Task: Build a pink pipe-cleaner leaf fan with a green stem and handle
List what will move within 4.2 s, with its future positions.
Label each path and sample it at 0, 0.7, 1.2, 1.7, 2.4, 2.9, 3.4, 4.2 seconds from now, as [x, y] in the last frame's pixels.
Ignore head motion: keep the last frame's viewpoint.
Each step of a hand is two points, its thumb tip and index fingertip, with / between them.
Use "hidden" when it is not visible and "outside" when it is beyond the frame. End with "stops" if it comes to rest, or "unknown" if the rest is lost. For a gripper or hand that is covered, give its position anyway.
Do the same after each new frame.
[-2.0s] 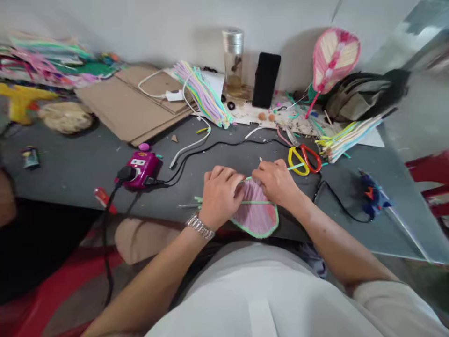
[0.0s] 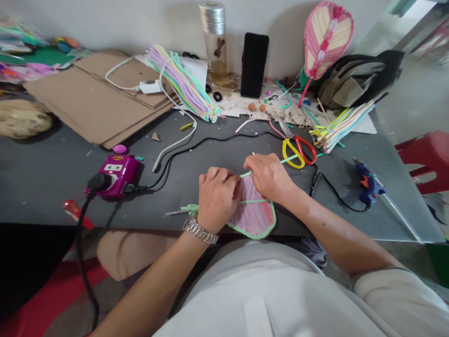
right hand: [256, 170]/[246, 170] [258, 171]/[247, 171] [264, 171]/[257, 176] [264, 160]/[259, 165] [258, 161]/[252, 166] [244, 172]/[244, 178] [250, 171]/[244, 176] [252, 169]/[244, 173]

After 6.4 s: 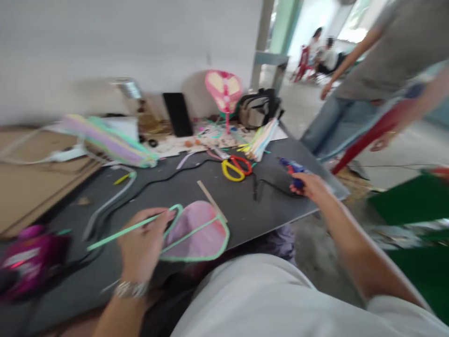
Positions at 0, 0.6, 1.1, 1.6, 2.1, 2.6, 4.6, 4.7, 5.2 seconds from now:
blue hot glue gun: [296, 175] [258, 177] [215, 195] [207, 198] [208, 198] [208, 197] [220, 181] [219, 185] [204, 196]
left hand: [172, 212]/[168, 213] [170, 216]/[163, 221] [168, 219]/[160, 228] stops
right hand: [294, 175]/[295, 180] [241, 187]/[240, 191] [203, 202]/[214, 217] [194, 205]/[209, 216] [196, 206]/[211, 216] [197, 205]/[211, 215] [209, 194]/[221, 201] [211, 197]/[222, 200] [199, 207]/[212, 209]

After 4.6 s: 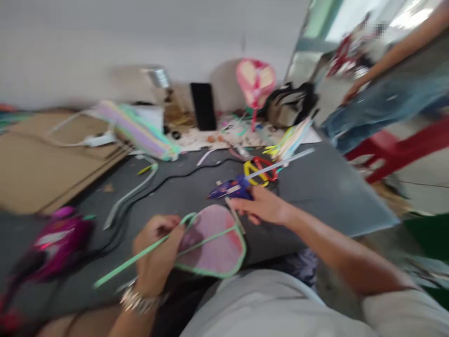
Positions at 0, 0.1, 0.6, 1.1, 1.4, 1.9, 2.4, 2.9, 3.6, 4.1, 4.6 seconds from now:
blue hot glue gun: [235, 189] [232, 193] [212, 204] [211, 205] [212, 203] [216, 201] [222, 197] [225, 196] [216, 199] [209, 198] [211, 199]
right hand: [223, 207]/[236, 214] [225, 209]/[236, 212] [211, 218]/[224, 221] [210, 218]/[227, 221] [212, 216]/[231, 218] [216, 214]/[234, 214] [222, 210]/[237, 211] [225, 209]/[243, 210] [216, 212]/[235, 212] [210, 216]/[232, 215] [210, 216]/[232, 219]

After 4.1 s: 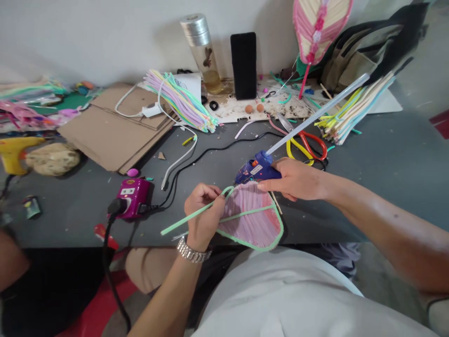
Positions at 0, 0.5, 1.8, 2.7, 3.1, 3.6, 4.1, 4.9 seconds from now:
blue hot glue gun: [257, 169] [258, 170] [258, 175] [417, 171] [403, 174] stops
left hand: [223, 197]/[216, 202] [223, 197]/[216, 202] [222, 196]/[216, 201] [227, 195]/[221, 196] [228, 192]/[222, 196] [226, 195]/[227, 192] [230, 196]/[237, 190] [230, 198]/[238, 191]
right hand: [256, 188]/[280, 191] [255, 188]/[278, 196] [256, 191]/[275, 197] [411, 172]/[418, 184] [259, 195]/[252, 191] [233, 168]/[240, 172] [242, 169]/[251, 173] [248, 172]/[255, 176]

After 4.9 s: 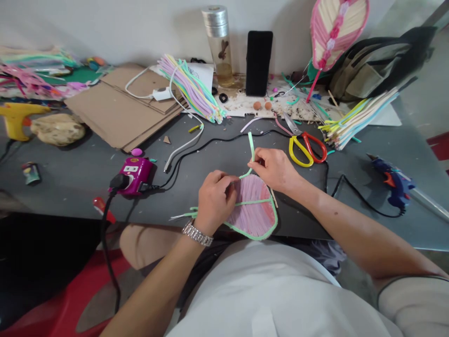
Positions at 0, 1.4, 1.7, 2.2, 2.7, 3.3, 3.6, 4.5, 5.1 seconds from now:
thin wooden stick: [270, 188] [270, 188] [270, 188] [270, 188] [270, 188] [270, 188] [270, 188] [267, 180] [317, 136]
left hand: [230, 187]/[238, 181] [230, 187]/[239, 182] [230, 187]/[239, 183] [230, 187]/[238, 184] [229, 187]/[235, 186] [230, 189]/[235, 185] [231, 188]/[236, 185] [229, 187]/[233, 186] [221, 199]/[231, 192]
right hand: [250, 164]/[256, 169] [253, 169]/[250, 178] [259, 172]/[257, 177] [258, 173]/[257, 178] [260, 172]/[256, 177] [256, 170]/[250, 175] [259, 169]/[250, 170] [275, 175]/[277, 181] [311, 163]/[310, 156]

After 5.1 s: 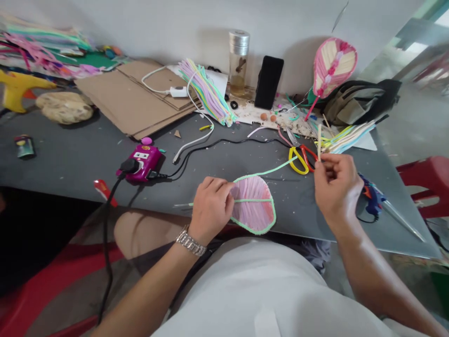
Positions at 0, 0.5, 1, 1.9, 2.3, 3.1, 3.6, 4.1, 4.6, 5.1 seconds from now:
thin wooden stick: [319, 145] [234, 178] [242, 175] [251, 175] [239, 178] [236, 179] [255, 175] [297, 150] [288, 165] [288, 165]
left hand: [228, 192]/[237, 187] [231, 194]/[237, 189] [231, 194]/[236, 188] [231, 194]/[236, 187] [231, 194]/[236, 188] [233, 194]/[236, 188] [231, 195]/[236, 188] [229, 194]/[236, 186] [226, 174]/[231, 172] [245, 182]/[247, 172]
right hand: [310, 168]/[309, 163] [245, 193]/[244, 197] [254, 190]/[251, 195] [262, 191]/[259, 196] [251, 195]/[249, 198] [246, 194]/[245, 197] [264, 192]/[261, 195] [301, 171]/[299, 167] [286, 168]/[286, 172] [269, 175]/[268, 178]

